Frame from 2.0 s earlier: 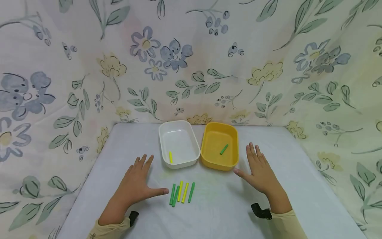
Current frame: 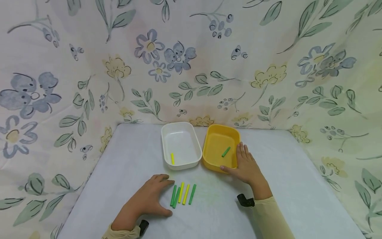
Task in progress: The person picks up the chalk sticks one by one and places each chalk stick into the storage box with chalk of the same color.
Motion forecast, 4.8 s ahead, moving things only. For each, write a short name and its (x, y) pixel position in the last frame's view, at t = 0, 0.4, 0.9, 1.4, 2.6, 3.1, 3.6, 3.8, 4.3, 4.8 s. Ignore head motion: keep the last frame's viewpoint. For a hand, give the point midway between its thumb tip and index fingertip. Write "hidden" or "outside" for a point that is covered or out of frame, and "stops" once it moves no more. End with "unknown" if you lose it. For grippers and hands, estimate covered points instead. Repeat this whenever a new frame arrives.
green chalk stick: (173, 195) (173, 195) (173, 195) (173, 195) (176, 194) (182, 193) (191, 191) (195, 190) (200, 182) (204, 174)
left hand: (173, 198) (173, 197) (174, 198) (176, 198) (178, 198) (184, 196) (194, 193) (197, 191) (203, 184) (206, 176)

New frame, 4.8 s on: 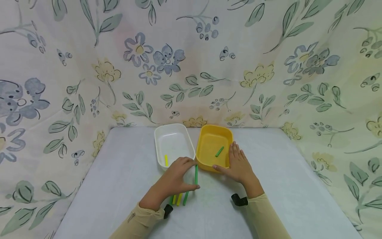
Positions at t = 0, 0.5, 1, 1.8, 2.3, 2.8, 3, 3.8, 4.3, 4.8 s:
green chalk stick: (196, 175) (197, 161) (202, 151) (201, 157) stops
left hand: (199, 176) (199, 162) (204, 153) (205, 154) (198, 157) (193, 163) (192, 168) (193, 190) (191, 195) (190, 197)

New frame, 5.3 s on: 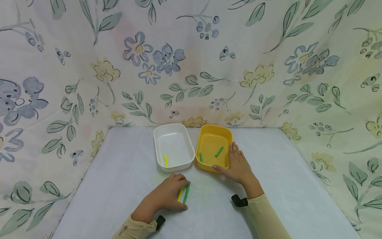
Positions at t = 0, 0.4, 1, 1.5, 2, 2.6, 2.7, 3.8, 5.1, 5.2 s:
green chalk stick: (186, 195) (186, 195) (186, 195) (186, 195) (188, 194) (190, 191) (191, 190) (196, 184) (202, 174) (202, 174)
left hand: (188, 197) (188, 197) (187, 197) (187, 197) (188, 197) (191, 193) (192, 192) (198, 185) (203, 176) (204, 174)

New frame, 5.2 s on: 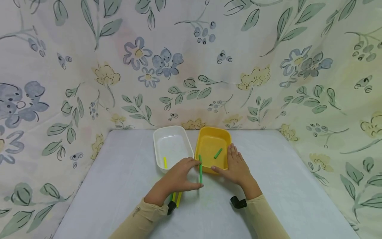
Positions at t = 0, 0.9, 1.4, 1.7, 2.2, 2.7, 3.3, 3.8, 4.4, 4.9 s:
green chalk stick: (201, 174) (202, 161) (202, 157) (202, 156) (202, 156) (212, 157) stops
left hand: (203, 175) (203, 163) (203, 158) (203, 157) (204, 157) (204, 157) (202, 158) (196, 159) (194, 164) (192, 170)

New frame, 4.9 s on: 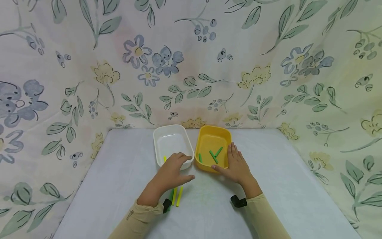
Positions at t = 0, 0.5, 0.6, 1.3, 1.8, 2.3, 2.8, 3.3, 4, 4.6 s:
green chalk stick: (171, 198) (171, 198) (171, 198) (171, 198) (171, 198) (171, 198) (171, 198) (171, 198) (169, 193) (172, 186)
left hand: (193, 169) (189, 173) (188, 173) (186, 182) (181, 189) (177, 192) (175, 196) (173, 199) (173, 200) (175, 192)

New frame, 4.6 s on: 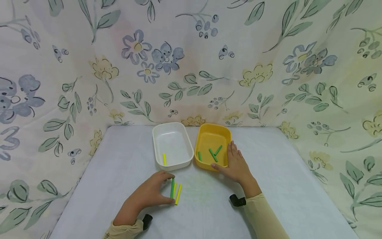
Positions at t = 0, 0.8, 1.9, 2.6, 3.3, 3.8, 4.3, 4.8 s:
green chalk stick: (173, 189) (178, 182) (191, 170) (195, 163) (198, 157) (201, 150) (203, 150) (204, 151)
left hand: (174, 191) (180, 185) (193, 172) (198, 164) (200, 158) (202, 151) (205, 151) (206, 153)

